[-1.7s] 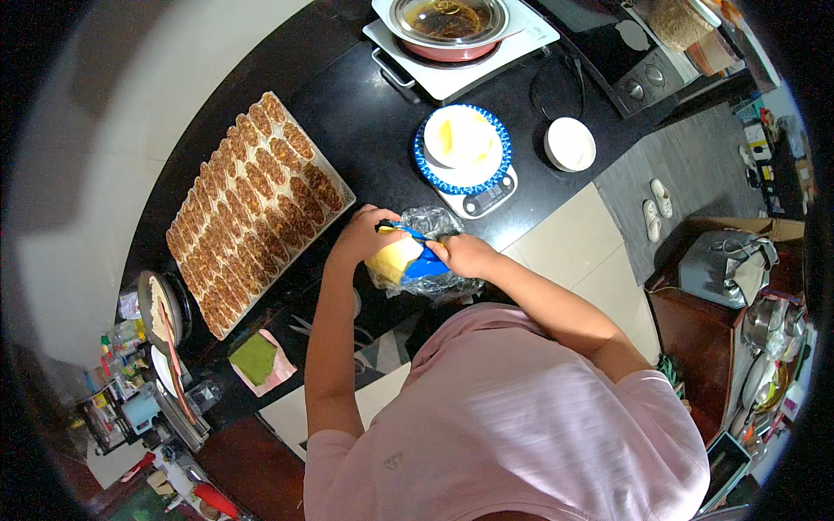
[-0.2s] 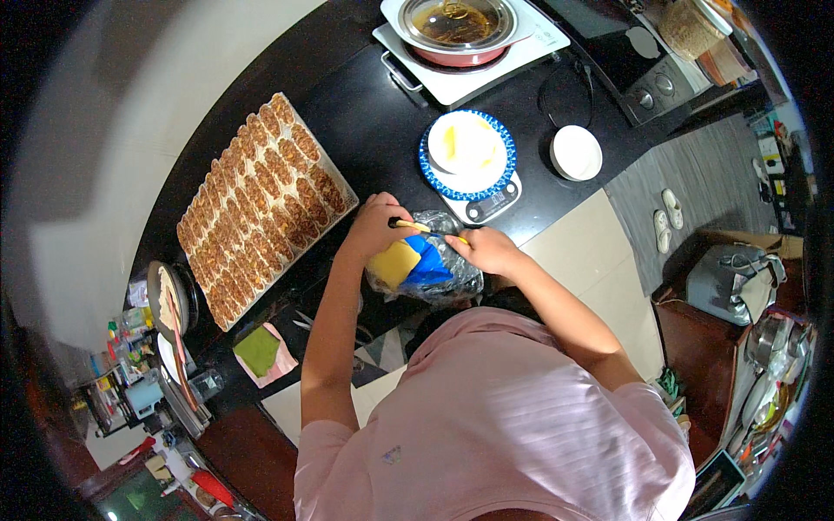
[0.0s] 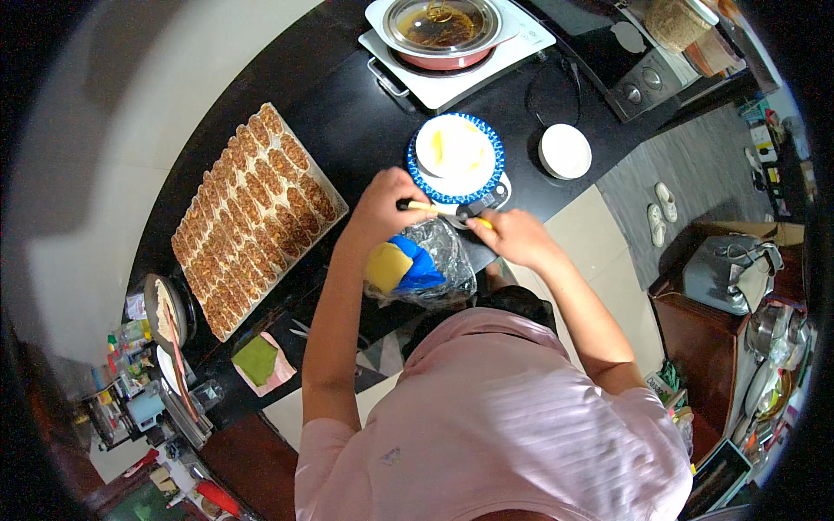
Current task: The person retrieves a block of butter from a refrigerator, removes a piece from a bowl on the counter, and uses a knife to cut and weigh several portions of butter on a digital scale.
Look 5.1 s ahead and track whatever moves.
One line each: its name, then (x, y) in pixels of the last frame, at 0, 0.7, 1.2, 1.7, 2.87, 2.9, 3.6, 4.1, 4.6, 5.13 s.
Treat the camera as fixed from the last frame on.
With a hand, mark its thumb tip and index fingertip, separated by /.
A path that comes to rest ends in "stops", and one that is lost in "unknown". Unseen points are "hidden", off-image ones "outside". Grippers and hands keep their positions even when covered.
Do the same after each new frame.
yellow-handled knife: (463, 216) (483, 168) (483, 163) (491, 164) (483, 175) (493, 205) (466, 253) (504, 239) (600, 166) (565, 146)
butter block in blue wrapper: (397, 266) (397, 266) (397, 266) (397, 266) (393, 264) (393, 264) (391, 267) (392, 270) (379, 265) (379, 265)
shallow white bowl: (450, 146) (450, 146) (450, 146) (450, 146) (450, 146) (450, 146) (450, 146) (450, 146) (441, 146) (367, 113)
thin butter slice: (420, 206) (438, 156) (436, 152) (428, 145) (438, 147) (438, 147) hidden hidden hidden hidden
left hand: (427, 217)/(421, 204) (448, 167)/(444, 152) (447, 162)/(442, 148) (443, 154)/(434, 139) (390, 281)/(370, 261) (388, 290)/(364, 269) (399, 292)/(352, 260) (380, 278)/(354, 258) (427, 171)/(406, 159) (363, 139)/(365, 131)
right hand: (469, 225)/(488, 230) (493, 177)/(513, 185) (494, 169)/(516, 176) (502, 170)/(524, 176) (506, 196)/(521, 210) (498, 208)/(513, 221) (465, 261)/(481, 271) (504, 254)/(512, 268) (594, 179)/(597, 199) (580, 163)/(586, 159)

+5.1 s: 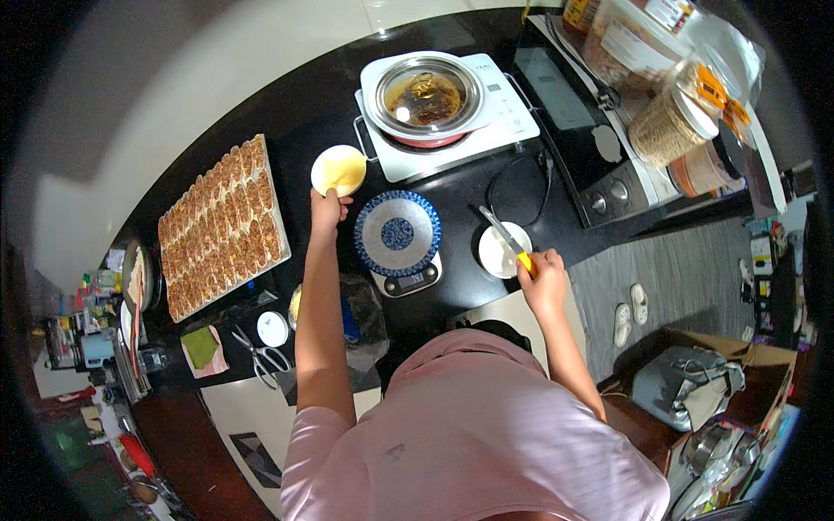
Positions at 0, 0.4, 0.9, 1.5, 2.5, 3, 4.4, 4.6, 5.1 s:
yellow-handled knife: (512, 244) (511, 240) (530, 234) (421, 198) (454, 270) (454, 278) (357, 323) (363, 319) (365, 323)
butter block in blue wrapper: (298, 306) (298, 306) (298, 306) (314, 311) (317, 314) (317, 311) (331, 313) (335, 312) (326, 320)
deep white bowl: (503, 250) (503, 250) (505, 250) (393, 222) stops
left hand: (332, 190)/(338, 183) (335, 187)/(341, 179) (327, 231)/(307, 221) (302, 331)/(292, 318) (323, 335)/(314, 331) (325, 331)/(296, 303) (314, 318)/(316, 302) (319, 319)/(318, 303) (336, 313)/(338, 293)
right hand: (522, 264)/(530, 260) (522, 261)/(531, 255) (528, 252)/(531, 250) (427, 219)/(432, 214) (446, 281)/(447, 279) (437, 287)/(441, 288) (357, 334)/(378, 342) stops

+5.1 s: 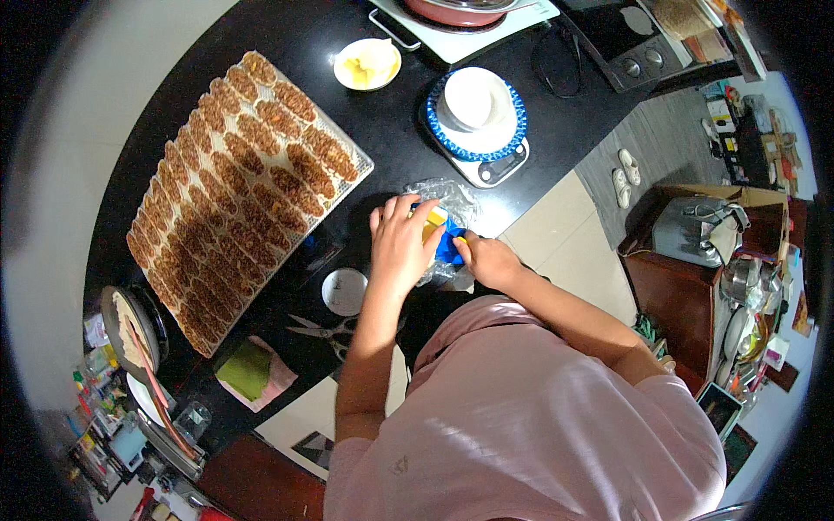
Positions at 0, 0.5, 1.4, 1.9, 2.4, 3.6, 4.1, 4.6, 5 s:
yellow-handled knife: (452, 234) (467, 212) (451, 231) (446, 228) (442, 220) (428, 223) (425, 224) (419, 218) (430, 221)
butter block in blue wrapper: (438, 237) (429, 239) (420, 239) (420, 237) (419, 235) (426, 241) (433, 242) (436, 240) (442, 237)
thin butter slice: (435, 216) (438, 192) (490, 103) stops
left hand: (437, 228)/(431, 202) (454, 200)/(446, 183) (426, 264)/(368, 229) (433, 261)/(380, 237) (436, 259)/(383, 236) (407, 221)/(404, 205) (410, 217)/(398, 204) (409, 205)/(399, 195) (416, 201)/(404, 192)
right hand: (456, 243)/(470, 243) (477, 223)/(492, 221) (470, 238)/(483, 247) (460, 235)/(483, 241) (454, 230)/(476, 236) (437, 228)/(453, 236) (433, 230)/(448, 238) (428, 218)/(444, 234) (433, 213)/(456, 242)

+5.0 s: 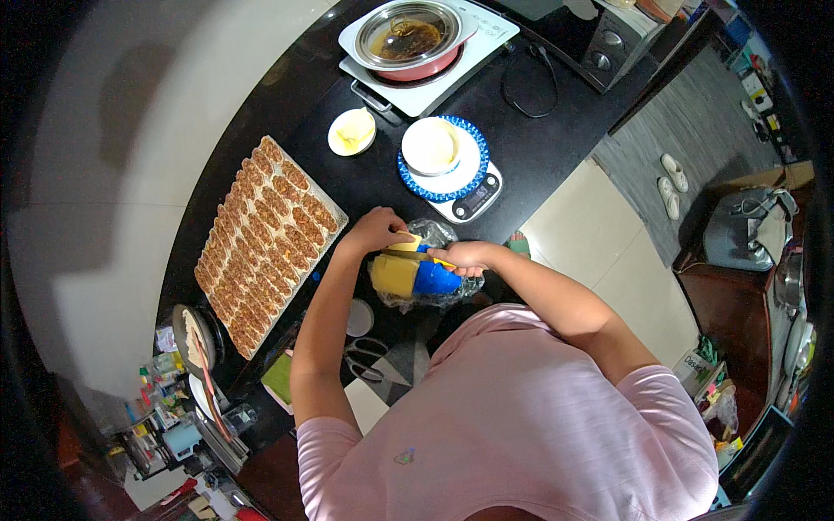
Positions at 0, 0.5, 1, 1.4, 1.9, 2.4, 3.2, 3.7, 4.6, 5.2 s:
yellow-handled knife: (425, 258) (454, 204) (460, 237) (434, 274) (435, 275) (438, 274) (432, 277) (434, 276) (449, 228) (466, 226)
butter slice: (405, 244) (411, 169) (439, 144) (439, 144) (439, 144) (439, 144) (439, 144) (439, 144) (439, 144) hidden
butter slice: hidden hidden hidden hidden hidden hidden (408, 260) (411, 258) (425, 214) (431, 146)
left hand: (410, 242)/(402, 235) (419, 153)/(409, 151) (393, 245)/(362, 209) (419, 300)/(369, 271) (421, 294)/(376, 270) (423, 296)/(379, 271) (418, 306)/(377, 272) (407, 266)/(403, 242) (423, 209)/(414, 197) (400, 199)/(378, 172)
right hand: (426, 251)/(452, 275) (463, 213)/(485, 221) (477, 244)/(491, 256) (451, 282)/(474, 296) (444, 287)/(466, 300) (443, 286)/(464, 299) (434, 283)/(458, 301) (432, 279)/(452, 302) (443, 236)/(471, 246) (470, 228)/(492, 249)

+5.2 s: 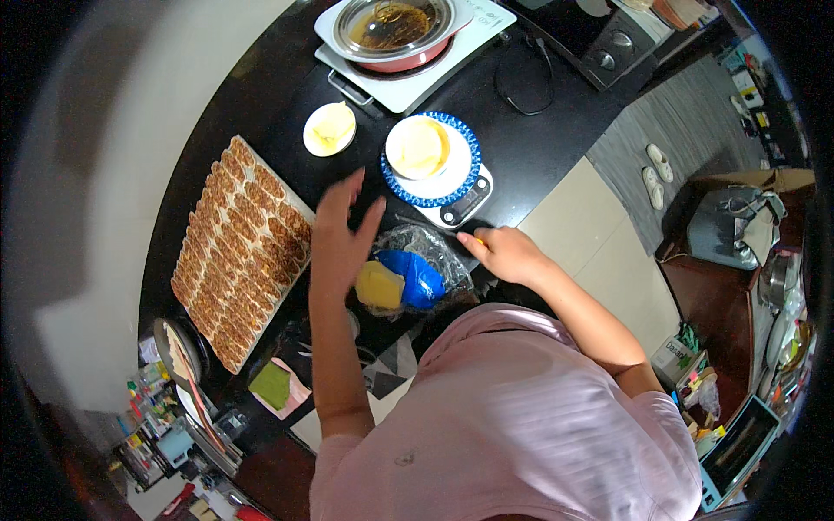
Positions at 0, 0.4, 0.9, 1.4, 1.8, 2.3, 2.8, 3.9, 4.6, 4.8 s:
yellow-handled knife: (456, 233) (422, 262) (413, 259) (407, 265) (409, 261) (404, 257) (411, 255) (405, 264) (422, 256) (437, 258)
thick butter chunk: hidden hidden hidden hidden hidden hidden hidden (367, 268) (382, 255) (382, 238)
left hand: (386, 210)/(361, 178) (411, 303)/(356, 285) (374, 292)/(364, 293) (373, 299)/(355, 293) (416, 294)/(368, 287) (416, 290)/(368, 282) (417, 292)/(368, 286) (372, 295)/(344, 274) (384, 259)/(379, 250) (375, 239)/(370, 228)
right hand: (461, 238)/(483, 256) (433, 267)/(459, 274) (420, 261)/(450, 263) (414, 269)/(447, 260) (415, 266)/(451, 257) (407, 262)/(449, 256) (410, 263)/(447, 256) (406, 268)/(438, 268) (423, 264)/(452, 260) (441, 262)/(468, 258)

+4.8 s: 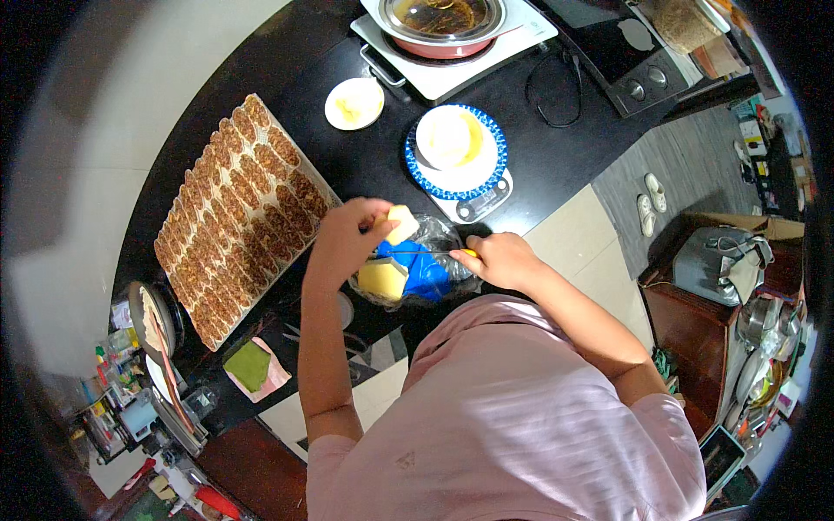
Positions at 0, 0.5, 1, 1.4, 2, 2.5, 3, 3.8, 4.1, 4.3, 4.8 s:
yellow-handled knife: (448, 253) (471, 249) (489, 226) (503, 166) (504, 163) (472, 260) (461, 269) (464, 268) (460, 270) (437, 282) (432, 279)
butter block in blue wrapper: (392, 276) (392, 276) (392, 276) (394, 270) (398, 268) (402, 267) (407, 266) (406, 267) (406, 267) (408, 266) (413, 267)
thick butter chunk: (399, 224) (433, 146) (450, 143) stops
left hand: (394, 223)/(388, 211) (449, 163)/(443, 135) (374, 304)/(338, 280) (390, 308)/(347, 278) (398, 301)/(359, 275) (403, 295)/(367, 280) (404, 302)/(373, 289) (371, 296)/(369, 293) (366, 299)/(367, 294) (380, 293)/(375, 290) (387, 290)/(380, 290)
right hand: (454, 257)/(478, 256) (482, 254)/(503, 261) (500, 229)/(515, 246) (526, 174)/(550, 191) (521, 179)/(540, 208) (479, 268)/(495, 274) (470, 281)/(482, 279) (472, 280)/(487, 279) (468, 284)/(482, 285) (449, 290)/(466, 291) (445, 290)/(465, 292)

